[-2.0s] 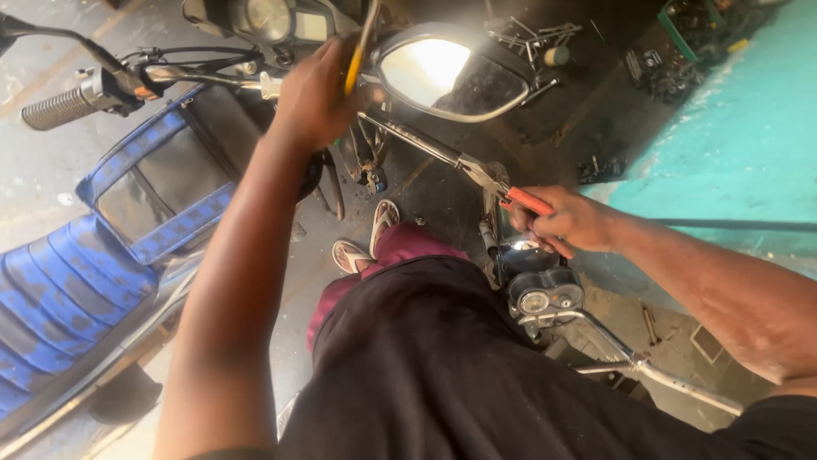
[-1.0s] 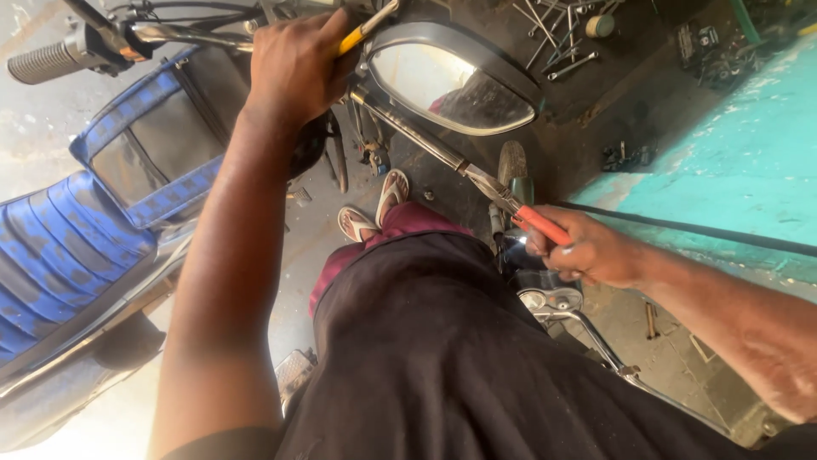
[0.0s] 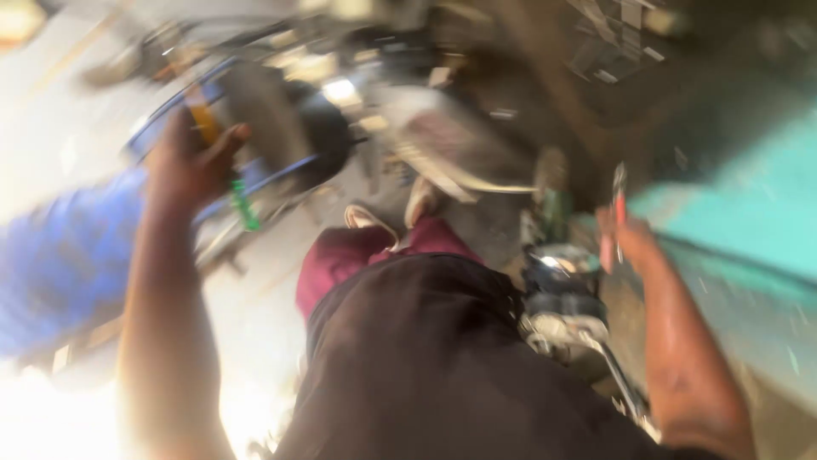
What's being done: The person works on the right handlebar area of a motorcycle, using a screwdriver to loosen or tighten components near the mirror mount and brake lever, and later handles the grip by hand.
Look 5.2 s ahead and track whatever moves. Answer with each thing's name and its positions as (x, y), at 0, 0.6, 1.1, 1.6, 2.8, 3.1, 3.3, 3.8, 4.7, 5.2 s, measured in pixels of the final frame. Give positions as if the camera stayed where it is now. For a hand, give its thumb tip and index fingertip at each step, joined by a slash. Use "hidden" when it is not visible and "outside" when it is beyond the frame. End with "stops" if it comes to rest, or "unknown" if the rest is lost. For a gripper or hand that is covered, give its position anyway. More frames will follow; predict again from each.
orange-handled pliers: (618, 215) (240, 136) (208, 106) stops
yellow screwdriver with green handle: (214, 143) (200, 165) (172, 124) stops
brown rag: hidden (186, 183) (218, 199) (260, 283) (290, 301) (238, 247) (201, 208) (101, 102) (106, 122) (106, 122)
ribbed black throttle grip: hidden hidden hidden hidden outside (427, 256) (444, 217) (352, 149) (440, 148) (440, 148)
black handlebar switch housing: (393, 168) (393, 168) (393, 168) (393, 168) (393, 168) (393, 168) (393, 168) (393, 168) (418, 168) (389, 141)
left hand: (241, 132)/(217, 123) (182, 138)/(209, 155) (215, 161)/(244, 148) (302, 254)/(302, 249) (302, 312)/(312, 299) (190, 264)/(202, 247) (155, 224)/(162, 215) (135, 114)/(89, 78) (380, 162)/(387, 128) (384, 132)/(385, 126)
right hand: (606, 219)/(601, 205) (249, 177)/(244, 145) (259, 234)/(282, 198) (254, 322)/(278, 298) outside (417, 269)/(458, 255) (431, 235)/(475, 202) (359, 191)/(380, 147) (413, 190)/(435, 150) unknown

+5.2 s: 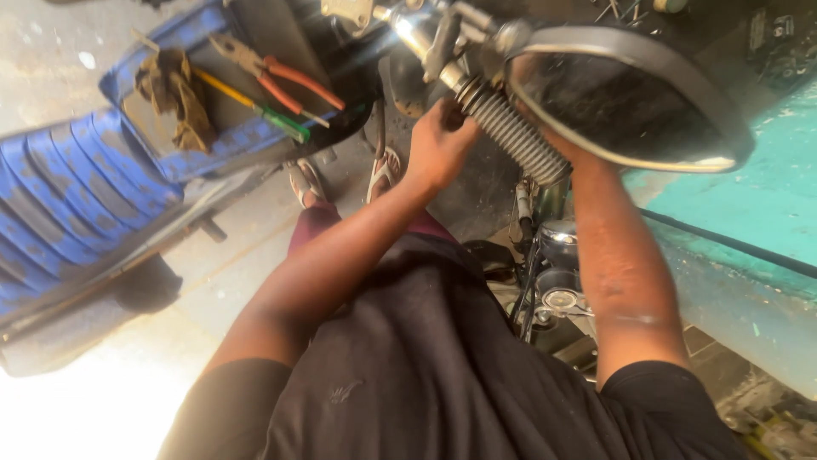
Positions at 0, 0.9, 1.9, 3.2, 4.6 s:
ribbed black throttle grip: (514, 133) (532, 155) (534, 157) (542, 154) (523, 141)
black handlebar switch housing: (454, 118) hidden hidden (460, 101) (476, 104)
left hand: (473, 120)/(465, 109) (506, 161)/(538, 133) (515, 177)/(539, 152) (462, 123)/(448, 89) (471, 117)/(465, 102)

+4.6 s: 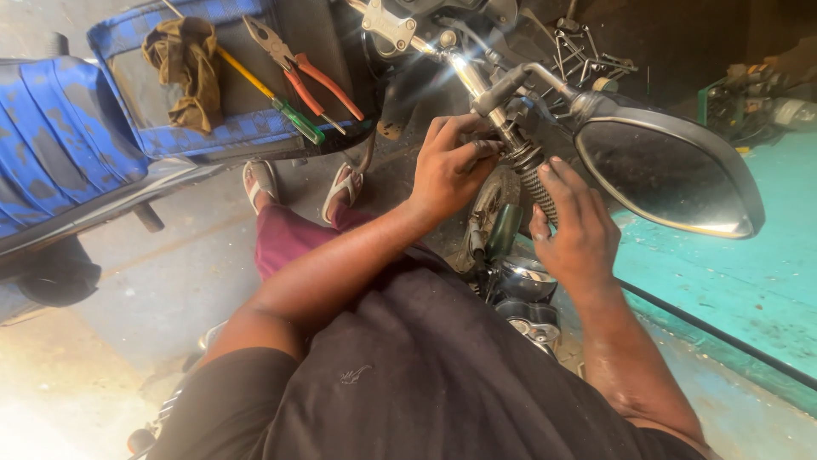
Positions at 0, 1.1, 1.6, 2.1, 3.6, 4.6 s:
ribbed black throttle grip: (541, 189) (530, 167) (547, 188) (551, 189) (544, 193) (580, 181)
black handlebar switch housing: (492, 146) (493, 140) (487, 145) (486, 146) (494, 142) (467, 145)
left hand: (495, 157)/(496, 144) (498, 154)/(497, 137) (491, 158)/(492, 138) (493, 159)/(495, 144) (487, 160)/(501, 145) (480, 158)/(465, 126)
right hand: (541, 206)/(544, 166) (535, 198)/(533, 181) (565, 204)/(553, 172) (558, 209)/(564, 177) (538, 207)/(561, 186) (552, 213)/(570, 177)

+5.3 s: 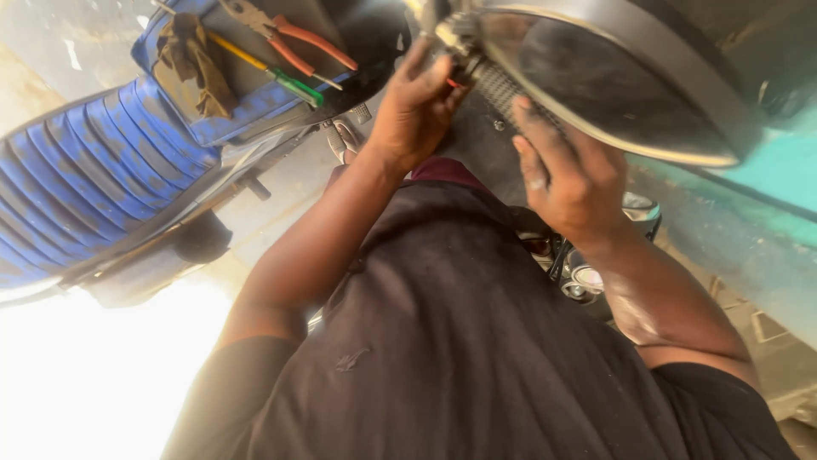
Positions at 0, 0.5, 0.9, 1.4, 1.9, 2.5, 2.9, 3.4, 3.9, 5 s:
ribbed black throttle grip: (507, 97) (514, 114) (513, 118) (525, 115) (468, 123) stops
black handlebar switch housing: (456, 70) (483, 58) (484, 62) (513, 51) (500, 39) (518, 56) (518, 52) (522, 58) (526, 65) (512, 53)
left hand: (439, 64)/(445, 27) (458, 96)/(465, 38) (455, 100)/(463, 31) (471, 90)/(472, 30) (479, 94)/(460, 27) (481, 99)/(471, 21) (494, 96)/(472, 21) (491, 86)/(483, 14) (499, 95)/(493, 19) (482, 83)/(480, 27)
right hand: (521, 137)/(520, 103) (540, 149)/(530, 133) (534, 147)/(522, 145) (554, 157)/(574, 78) (497, 79)/outside (512, 98)/(531, 20) (488, 97)/(525, 7) (490, 97)/(519, 26) (481, 104)/(517, 36) (476, 98)/(533, 31)

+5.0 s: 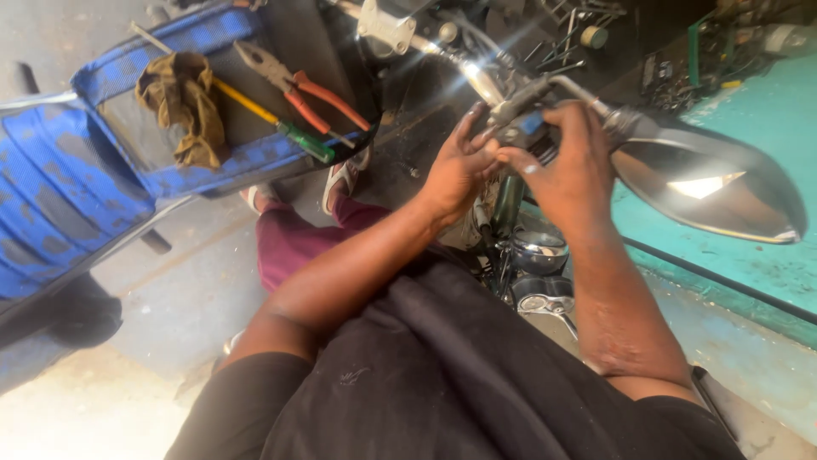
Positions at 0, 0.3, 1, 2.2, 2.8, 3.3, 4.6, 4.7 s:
brown rag: (183, 106) (183, 106) (183, 106) (183, 106) (183, 106) (183, 106) (267, 156) (234, 164)
ribbed black throttle grip: (545, 153) (545, 153) (556, 168) (534, 144) (528, 136) (526, 128) (557, 209) (557, 209)
black handlebar switch housing: (523, 129) (513, 130) (492, 112) (482, 92) (483, 83) (482, 82) (531, 140) (531, 140)
left hand: (496, 145)/(485, 106) (488, 142)/(495, 116) (527, 109)/(480, 68) (521, 90)/(477, 52) (518, 83)/(477, 57) (513, 80)/(480, 56) (231, 199)/(183, 157) (241, 195)/(223, 121)
right hand: (501, 155)/(550, 118) (495, 160)/(548, 121) (557, 180)/(526, 145) (529, 168)/(556, 114) (522, 175)/(555, 113) (530, 145)/(553, 84) (268, 124)/(266, 126) (252, 147)/(240, 140)

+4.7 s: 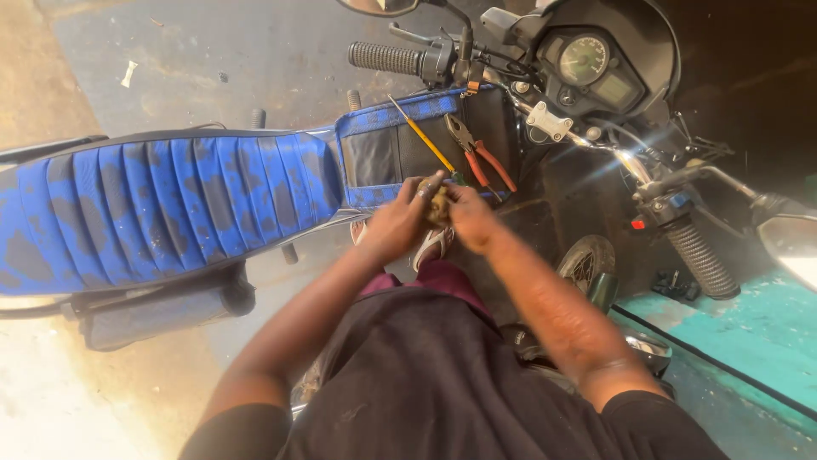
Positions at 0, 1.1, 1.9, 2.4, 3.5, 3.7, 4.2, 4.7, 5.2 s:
yellow screwdriver with green handle: (431, 148) (438, 182) (472, 200) (581, 281) outside outside outside outside outside
brown rag: (437, 204) (427, 208) (456, 217) (455, 148) (557, 233) stops
black handlebar switch housing: (666, 208) (666, 208) (666, 208) (666, 208) (648, 233) (654, 236) (660, 234) (647, 230) (644, 230)
left hand: (434, 229)/(433, 173) (438, 210)/(446, 169) (462, 187)/(466, 168) (509, 207)/(512, 153) (702, 260)/(640, 214) (702, 267)/(645, 215) (703, 264)/(657, 219) (688, 260)/(642, 248) (693, 257)/(661, 257)
right hand: (440, 195)/(431, 190) (431, 211)/(440, 186) (472, 226)/(461, 201) (599, 344)/(596, 313) outside outside outside outside outside

